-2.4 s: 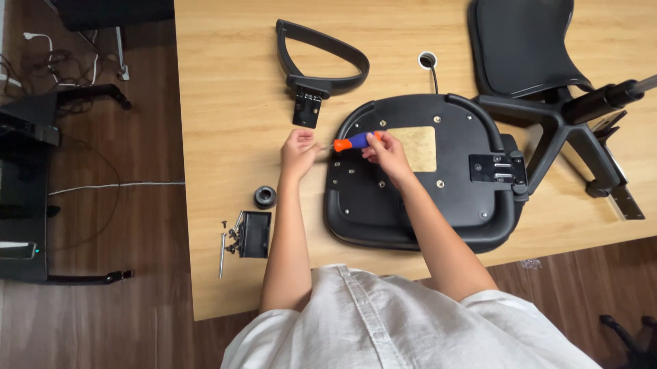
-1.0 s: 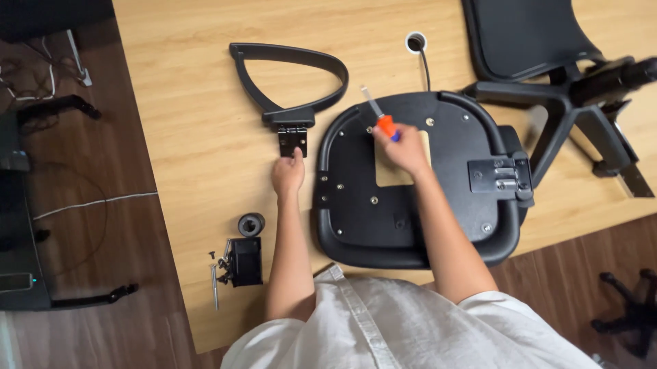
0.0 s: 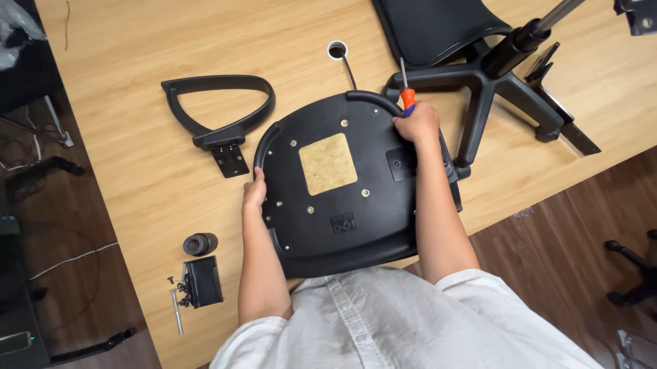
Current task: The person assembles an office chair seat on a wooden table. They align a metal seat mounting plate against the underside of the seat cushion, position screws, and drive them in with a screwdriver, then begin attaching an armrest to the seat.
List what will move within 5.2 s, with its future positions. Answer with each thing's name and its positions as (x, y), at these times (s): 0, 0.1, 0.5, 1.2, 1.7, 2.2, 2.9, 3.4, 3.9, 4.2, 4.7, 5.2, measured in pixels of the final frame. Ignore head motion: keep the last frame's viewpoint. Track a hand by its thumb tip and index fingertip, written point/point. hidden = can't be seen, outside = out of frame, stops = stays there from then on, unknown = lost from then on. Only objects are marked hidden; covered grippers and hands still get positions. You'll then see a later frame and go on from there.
orange and blue screwdriver: (408, 94) (410, 91) (438, 104) (398, 150) (366, 139) (279, 213) (270, 225) (272, 234) stops
black chair seat: (349, 184) (345, 181) (317, 154) (310, 169) (316, 165) (331, 146) stops
black loop armrest with bracket: (221, 115) (221, 115) (221, 115) (221, 115) (221, 115) (221, 115) (221, 115) (221, 115) (219, 105) (217, 107) (163, 124) (154, 151)
left hand: (259, 164)/(261, 184) (255, 165)/(256, 177) (225, 158)/(214, 149) (223, 166)/(209, 151) (225, 163)/(215, 146) (201, 183)/(193, 174) (173, 277)/(170, 275) (204, 169)/(193, 157) (248, 139)/(233, 114) (245, 138)/(235, 125) (180, 135)/(168, 125) (175, 180)/(170, 166)
right hand: (394, 120)/(409, 113) (396, 117)/(412, 108) (411, 137)/(429, 122) (385, 173)/(400, 157) (352, 169)/(364, 148) (277, 233)/(285, 216) (264, 236)/(272, 224) (229, 208)/(229, 200) (218, 189)/(219, 181) (217, 186)/(215, 170) (219, 195)/(219, 174) (216, 189)/(217, 185)

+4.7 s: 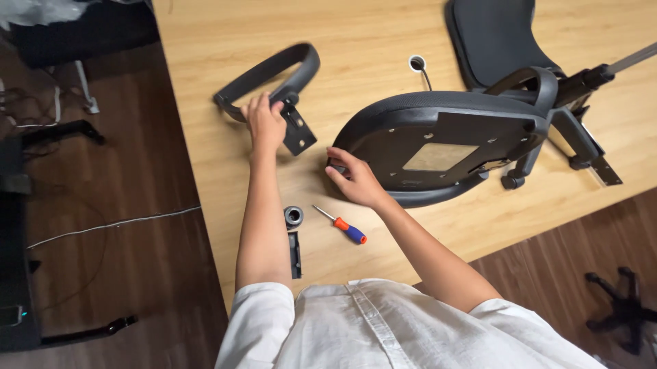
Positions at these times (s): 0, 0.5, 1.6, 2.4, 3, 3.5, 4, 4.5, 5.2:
black loop armrest with bracket: (272, 89) (285, 119) (306, 128) (308, 140) (318, 156) (302, 148) (305, 144) (305, 140) (308, 138)
small black screw: (247, 253) (247, 253) (247, 253) (247, 253) hidden hidden hidden (323, 180) (326, 168)
left hand: (280, 104)/(271, 92) (279, 147)/(273, 132) (310, 165)/(294, 130) (402, 245)/(395, 246) (257, 240)/(252, 245) (241, 236)/(230, 233) (233, 224)/(231, 223) (324, 179)/(318, 172) (327, 169)/(321, 162)
right hand: (328, 170)/(328, 149) (330, 162)/(330, 159) (355, 165)/(351, 163) (356, 163)/(350, 165) (357, 162)/(353, 159) (355, 156)/(351, 157) (356, 162)/(354, 162) (348, 168)/(353, 168) (346, 168)/(353, 170)

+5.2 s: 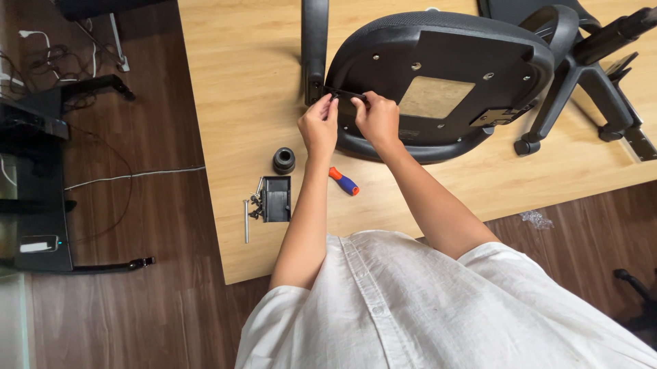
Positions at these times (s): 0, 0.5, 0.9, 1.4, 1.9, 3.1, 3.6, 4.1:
black chair seat: (436, 88) (436, 88) (436, 88) (423, 83) (427, 87) (425, 100) stops
black loop armrest with bracket: (315, 49) (311, 48) (296, 42) (308, 41) (306, 43) (308, 54) stops
left hand: (335, 99)/(330, 94) (336, 98)/(331, 95) (326, 99)/(321, 96) (330, 103)/(324, 99) (329, 106)/(326, 98) (320, 112)/(314, 108) (331, 111)/(326, 107) (332, 106)/(328, 103)
right hand: (355, 97)/(362, 101) (352, 99)/(364, 98) (354, 78)/(361, 76) (347, 98)/(339, 33) (346, 102)/(325, 49) (357, 109)/(345, 65) stops

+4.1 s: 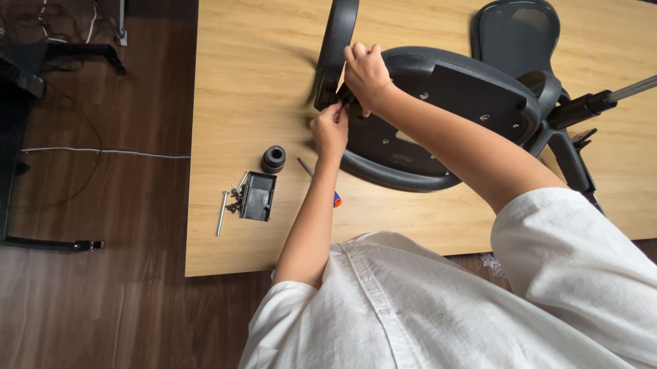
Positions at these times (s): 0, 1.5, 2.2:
left hand: (346, 104)/(342, 101) (305, 105)/(305, 102) (315, 95)/(317, 89)

